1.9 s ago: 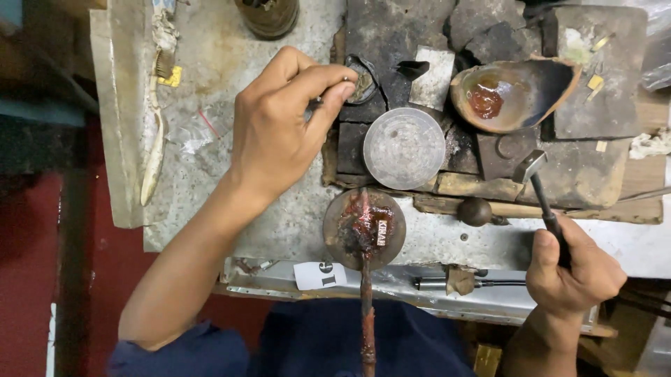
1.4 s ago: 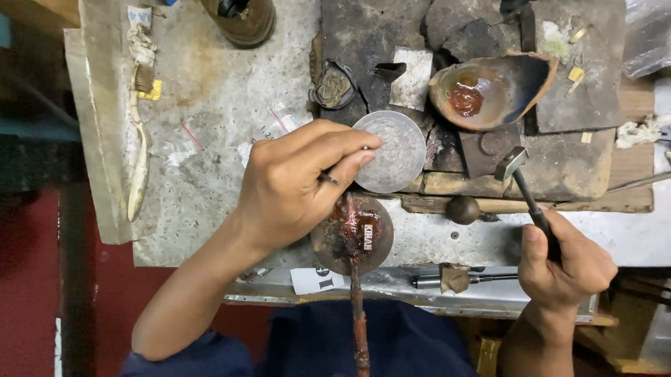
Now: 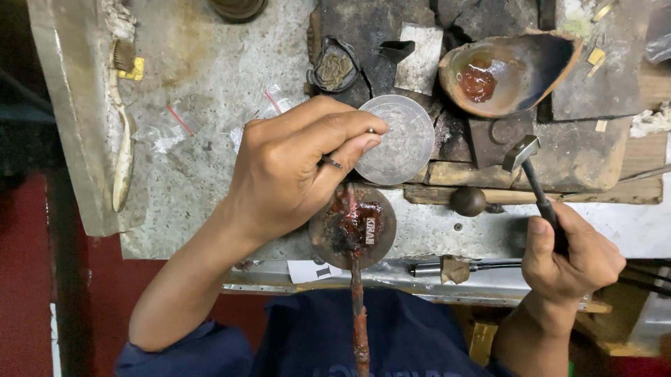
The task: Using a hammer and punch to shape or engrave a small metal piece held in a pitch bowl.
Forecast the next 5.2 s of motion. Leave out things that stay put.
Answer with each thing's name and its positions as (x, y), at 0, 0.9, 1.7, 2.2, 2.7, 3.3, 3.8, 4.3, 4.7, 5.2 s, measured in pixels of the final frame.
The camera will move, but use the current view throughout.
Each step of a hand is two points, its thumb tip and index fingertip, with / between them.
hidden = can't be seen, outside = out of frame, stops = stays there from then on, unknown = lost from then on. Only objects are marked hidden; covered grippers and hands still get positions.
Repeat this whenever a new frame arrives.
small hammer with black handle: (539, 194) (540, 192) (541, 193) (540, 193) (541, 193) (501, 243) (446, 261) (463, 252) (568, 196) (544, 191)
thin metal punch: (344, 151) (346, 240) (346, 239) (346, 239) (350, 240) (352, 246) (352, 247) (349, 242) (313, 210) (311, 76)
left hand: (372, 137)/(381, 123) (369, 224)/(372, 210) (367, 222)/(370, 213) (364, 219)/(370, 214) (365, 218)/(371, 215) (353, 207)/(369, 219) (356, 215)/(366, 220) (362, 220)/(370, 218) (343, 199)/(353, 188) (335, 66)/(337, 53)
right hand: (541, 219)/(549, 202) (541, 218)/(548, 203) (541, 220)/(549, 202) (541, 219)/(549, 202) (540, 219)/(546, 204) (521, 264)/(524, 232) (488, 285)/(488, 243) (503, 275)/(504, 236) (570, 228)/(574, 213) (550, 221)/(553, 206)

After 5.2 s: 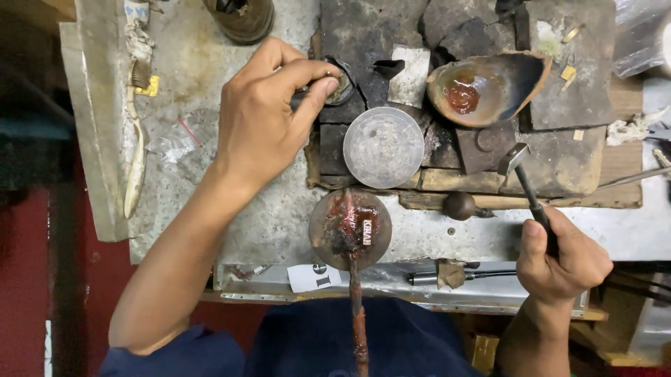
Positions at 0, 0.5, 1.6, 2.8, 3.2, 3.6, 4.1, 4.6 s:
small hammer with black handle: (529, 196) (529, 196) (529, 196) (529, 195) (531, 196) (531, 197) (450, 254) (436, 254)
thin metal punch: (310, 88) (344, 158) (346, 156) (344, 237) (346, 237) (348, 237) (353, 241) (354, 244)
left hand: (332, 79)/(333, 68) (369, 149)/(374, 135) (369, 143)/(375, 131) (366, 225)/(369, 212) (367, 222)/(367, 211) (368, 223)/(368, 212) (369, 219)/(369, 214) (344, 210)/(365, 213)
right hand: (536, 223)/(539, 210) (536, 223)/(543, 207) (534, 223)/(543, 206) (534, 222)/(539, 209) (533, 222)/(539, 209) (534, 223)/(540, 209) (483, 270)/(486, 240) (470, 271)/(474, 239)

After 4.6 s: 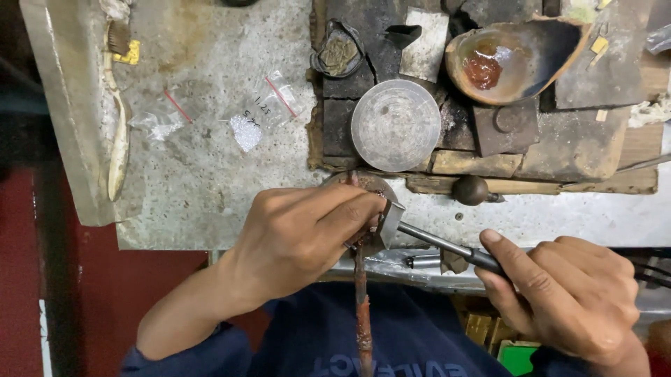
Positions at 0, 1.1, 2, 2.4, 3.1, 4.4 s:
small hammer with black handle: (446, 245) (443, 239) (556, 182) (542, 182) stops
thin metal punch: (361, 237) (362, 235) (322, 204) (314, 56) (358, 140) (356, 140)
left hand: (350, 198)/(373, 203) (349, 196)/(373, 204) (349, 193)/(356, 179) (339, 48)/(340, 33) (385, 129)/(394, 114) (383, 134)/(390, 115)
right hand: (482, 264)/(487, 230) (482, 266)/(492, 237) (560, 210)/(556, 203) (549, 208)/(549, 198) stops

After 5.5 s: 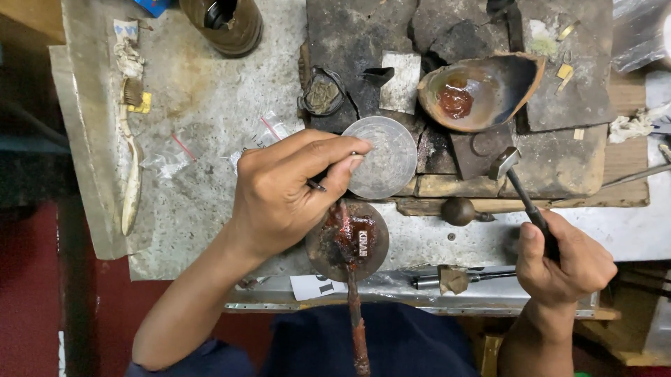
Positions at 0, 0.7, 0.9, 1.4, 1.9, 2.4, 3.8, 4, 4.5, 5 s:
small hammer with black handle: (525, 199) (526, 199) (526, 199) (526, 200) (527, 201) (528, 200) (454, 255) (453, 258) (439, 262) (437, 264)
thin metal punch: (330, 174) (333, 172) (333, 172) (331, 260) (339, 258) (344, 256) (346, 258) (346, 260) stops
left hand: (356, 157)/(363, 145) (359, 154)/(365, 141) (358, 155)/(365, 142) (350, 238)/(358, 226) (356, 240)/(364, 228) (355, 236)/(365, 228) (355, 228)/(364, 228) (356, 230)/(363, 230) (349, 227)/(358, 228) (345, 224)/(357, 231)
right hand: (535, 225)/(541, 213) (535, 226)/(541, 215) (534, 225)/(540, 216) (534, 225)/(542, 215) (533, 226)/(541, 215) (533, 225)/(540, 216) (488, 277)/(493, 245) (487, 283)/(489, 245) (475, 284)/(480, 250) (474, 284)/(480, 253)

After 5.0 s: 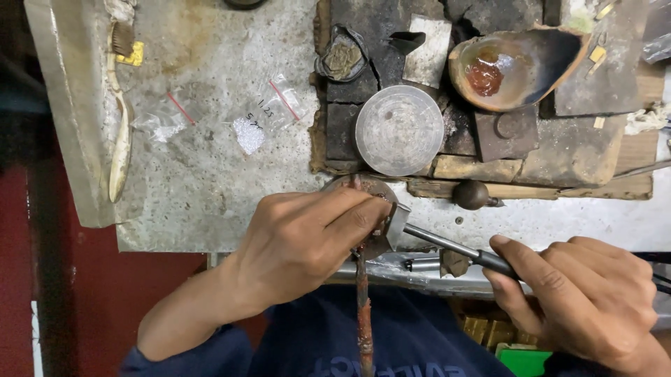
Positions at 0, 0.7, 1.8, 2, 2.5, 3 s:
small hammer with black handle: (452, 246) (561, 184) (548, 181) stops
thin metal punch: (365, 242) (310, 172) (385, 154) stops
left hand: (365, 200)/(377, 208) (341, 153)/(348, 142) (415, 142)/(424, 128) stops
right hand: (491, 268)/(499, 237) (565, 209)/(568, 201) (557, 205)/(556, 196) stops

